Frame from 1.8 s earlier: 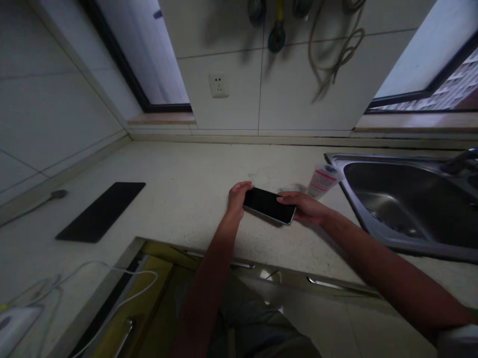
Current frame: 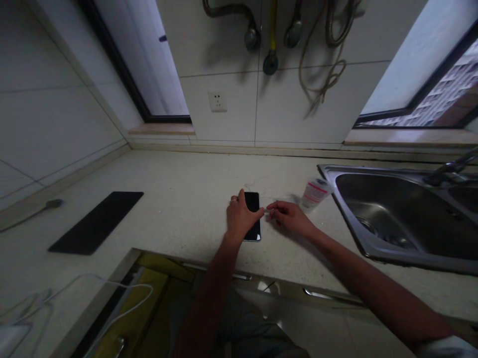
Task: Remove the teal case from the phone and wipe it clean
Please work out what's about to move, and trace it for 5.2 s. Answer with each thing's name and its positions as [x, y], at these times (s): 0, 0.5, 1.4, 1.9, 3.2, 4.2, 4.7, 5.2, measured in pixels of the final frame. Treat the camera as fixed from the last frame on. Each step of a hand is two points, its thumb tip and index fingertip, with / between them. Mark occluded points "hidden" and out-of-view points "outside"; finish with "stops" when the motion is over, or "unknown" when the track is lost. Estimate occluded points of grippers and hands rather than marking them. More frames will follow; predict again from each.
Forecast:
left hand: [260, 209]/[243, 190] [254, 211]/[241, 197] [234, 221]/[234, 216] [259, 240]/[240, 217] [234, 200]/[238, 208] [237, 201]/[238, 206] [265, 227]/[238, 209] [264, 236]/[241, 210]
right hand: [271, 213]/[266, 210] [277, 207]/[272, 202] [264, 224]/[257, 221] [260, 230]/[255, 228] [264, 237]/[249, 217] [260, 247]/[257, 230] [263, 238]/[253, 224] [264, 242]/[251, 231]

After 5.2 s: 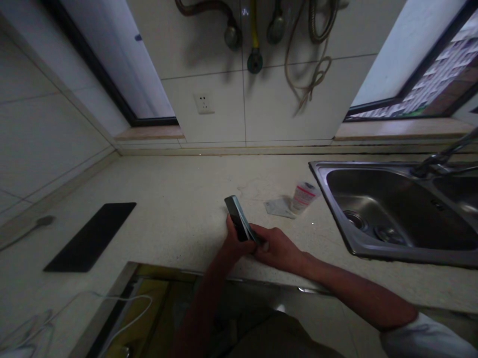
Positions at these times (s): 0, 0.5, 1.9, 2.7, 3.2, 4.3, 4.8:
black smartphone: [238, 221] [235, 227] [231, 229] [227, 228] [227, 228] [224, 228] [219, 228]
teal phone case: [243, 219] [238, 223] [275, 223] [272, 228] [266, 235] [264, 236] [264, 239]
left hand: [256, 243]/[234, 215] [257, 246]/[255, 235] [238, 234]/[219, 220] [232, 239]/[217, 222] [230, 239]/[220, 221] [228, 235]/[215, 226] [224, 234]/[209, 225]
right hand: [255, 251]/[243, 239] [253, 254]/[240, 229] [287, 229]/[285, 214] [282, 242]/[280, 222] [278, 244]/[271, 231] [279, 240]/[273, 230] [322, 207]/[333, 191]

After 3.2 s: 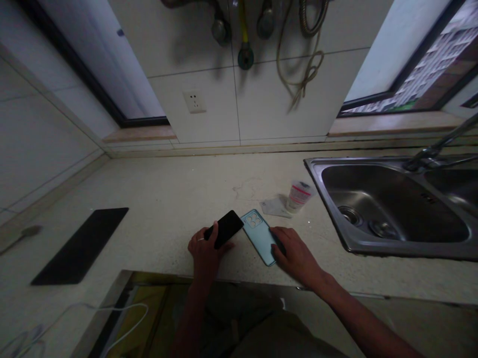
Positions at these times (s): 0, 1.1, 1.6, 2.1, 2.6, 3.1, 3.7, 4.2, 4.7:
black smartphone: [223, 230] [219, 231] [215, 231] [211, 237] stops
clear bottle with pink label: [299, 196] [299, 196] [299, 196] [298, 198] [280, 203] [275, 211] [278, 212] [279, 216] [275, 216]
left hand: [227, 240]/[215, 224] [224, 237]/[211, 228] [220, 236]/[205, 228] [257, 218]/[253, 205] [251, 207]/[256, 200] [247, 208]/[254, 205] [249, 207]/[254, 206] [250, 208]/[255, 206] [246, 206]/[253, 207]
right hand: [275, 245]/[268, 232] [276, 241]/[269, 231] [318, 207]/[328, 190] [291, 206]/[293, 200] [277, 209]/[275, 203] [271, 214]/[268, 205] [275, 216]/[273, 208] [270, 222]/[271, 208] [270, 223]/[270, 209]

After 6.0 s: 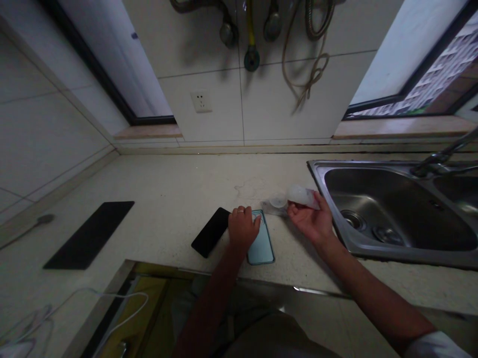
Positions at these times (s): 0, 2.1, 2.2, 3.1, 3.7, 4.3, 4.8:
clear bottle with pink label: [302, 197] [289, 210] [291, 209] [308, 197] [310, 194] [328, 200] [311, 208]
left hand: [258, 216]/[251, 210] [255, 203]/[262, 205] [255, 202]/[261, 205] [260, 214]/[263, 209] [270, 196]/[269, 199] [267, 200]/[271, 196] [266, 200]/[274, 198]
right hand: [314, 192]/[308, 193] [283, 213]/[287, 205] unknown

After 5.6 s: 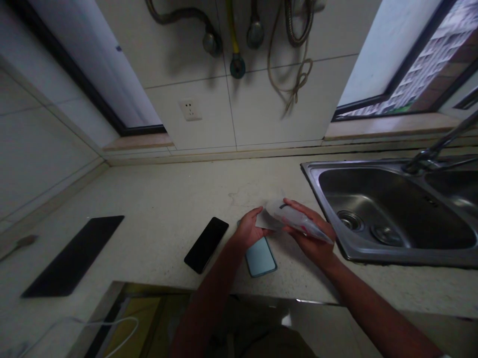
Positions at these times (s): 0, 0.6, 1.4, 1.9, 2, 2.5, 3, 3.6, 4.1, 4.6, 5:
teal phone case: [259, 250] [259, 250] [259, 250] [259, 250] [259, 250] [259, 250] [259, 250] [259, 250] [258, 242] [269, 237] [264, 231]
clear bottle with pink label: [302, 221] [298, 215] [292, 212] [298, 207] [300, 202] [304, 203] [296, 201] stops
white wipe: [268, 218] [258, 214] [262, 215] [263, 218] [266, 218] [267, 218] [269, 217] [270, 219] [278, 219] [270, 224] [266, 229]
left hand: [263, 208]/[271, 207] [258, 205]/[263, 205] [262, 207]/[264, 205] [267, 209]/[267, 208] [272, 212]/[271, 211] [270, 210]/[271, 208] [269, 210]/[270, 208] [269, 222]/[273, 214] [257, 216]/[255, 215] [254, 212]/[252, 221] [254, 206]/[254, 210]
right hand: [283, 228]/[291, 205] [289, 219]/[289, 207] [281, 214]/[286, 200] [282, 211]/[285, 200] [286, 207]/[289, 204] [292, 204]/[298, 199] [289, 206]/[305, 186] [270, 222]/[270, 208] [276, 214]/[281, 215] [269, 219]/[275, 218] [266, 226]/[270, 224]

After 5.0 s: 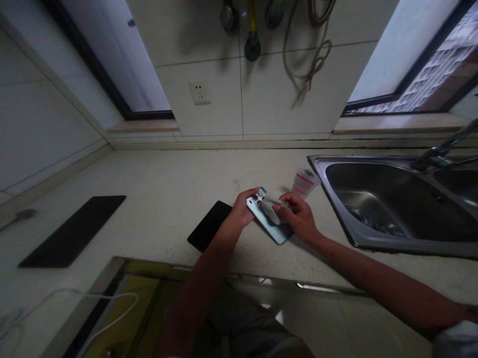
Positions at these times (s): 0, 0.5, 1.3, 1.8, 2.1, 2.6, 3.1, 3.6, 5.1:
teal phone case: [269, 216] [276, 221] [274, 228] [264, 221] [262, 222] [261, 222] [265, 224] [267, 228] [264, 224]
white wipe: [273, 211] [285, 194] [253, 213] [256, 234] [261, 251] [265, 231] [263, 214] [256, 203] [267, 243]
left hand: [260, 190]/[260, 193] [263, 195]/[267, 195] [250, 182]/[273, 192] [246, 182]/[261, 189] [250, 187]/[260, 192] [250, 190]/[258, 193] [254, 191]/[263, 193] stops
right hand: [274, 206]/[278, 205] [288, 193]/[291, 191] [260, 221]/[248, 216] [263, 246]/[253, 249] [273, 262]/[270, 271] [272, 238]/[270, 242] [268, 221]/[266, 219] [261, 205]/[258, 201] [273, 252]/[277, 262]

